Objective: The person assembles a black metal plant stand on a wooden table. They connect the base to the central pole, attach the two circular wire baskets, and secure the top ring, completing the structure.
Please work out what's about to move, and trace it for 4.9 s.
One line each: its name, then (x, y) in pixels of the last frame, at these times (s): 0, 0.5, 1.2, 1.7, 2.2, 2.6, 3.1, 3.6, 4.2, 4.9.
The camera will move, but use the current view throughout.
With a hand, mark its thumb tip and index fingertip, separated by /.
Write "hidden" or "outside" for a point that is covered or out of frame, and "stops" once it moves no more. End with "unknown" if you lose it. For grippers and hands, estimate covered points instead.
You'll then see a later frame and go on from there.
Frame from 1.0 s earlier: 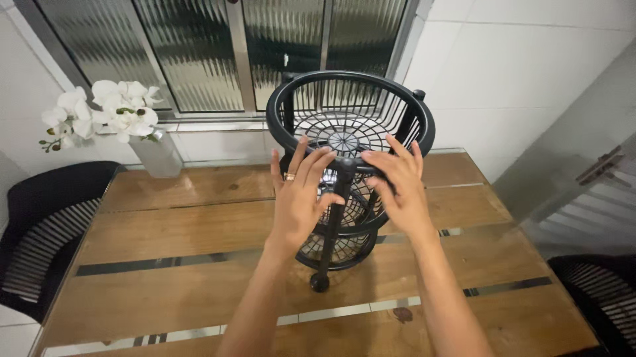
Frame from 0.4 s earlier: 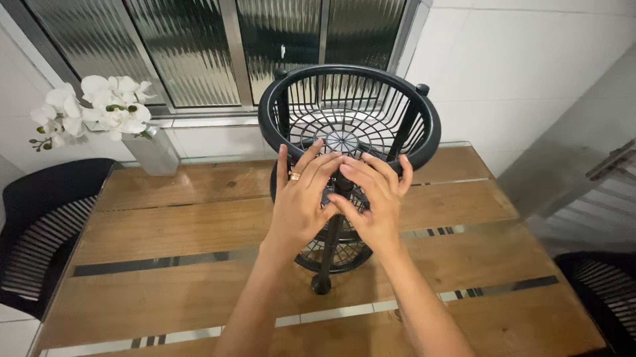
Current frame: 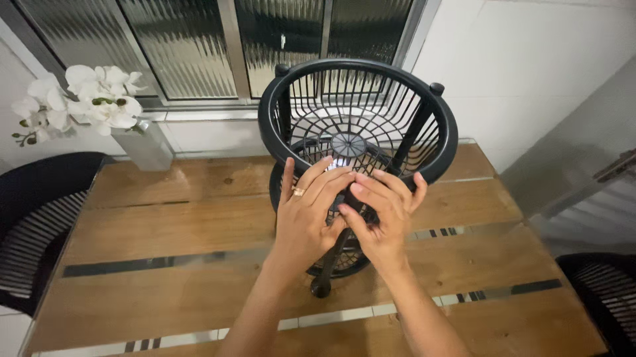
black three-tier basket stand: (346, 174) (345, 178) (344, 176) (341, 169) (329, 170) (323, 168) (322, 162) (324, 163) (320, 155) (325, 175)
left hand: (349, 209)/(349, 176) (347, 163)/(351, 135) (373, 164)/(365, 170) (263, 193)/(245, 178) (285, 204)/(273, 190) (275, 199)/(266, 183) (251, 184)/(262, 188) (249, 171)/(259, 169) (263, 176)/(254, 154) (259, 176)/(271, 178)
right hand: (341, 205)/(357, 189) (353, 178)/(350, 157) (330, 193)/(343, 171) (426, 204)/(450, 183) (377, 197)/(377, 191) (372, 192)/(372, 187) (361, 190)/(372, 190) (364, 181)/(374, 183) (370, 191)/(376, 191) (343, 236)/(352, 240)

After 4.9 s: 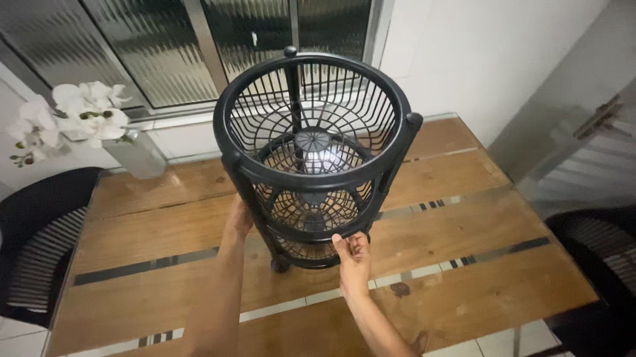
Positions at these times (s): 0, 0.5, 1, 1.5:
black three-tier basket stand: (314, 177) (305, 176) (316, 220) (316, 220)
left hand: (249, 184)/(261, 184) (205, 183)/(205, 171) (302, 245)/(212, 167) (351, 252)/(272, 173)
right hand: (336, 236)/(345, 239) (342, 238)/(346, 231) (362, 229)/(399, 128) (341, 244)/(375, 137)

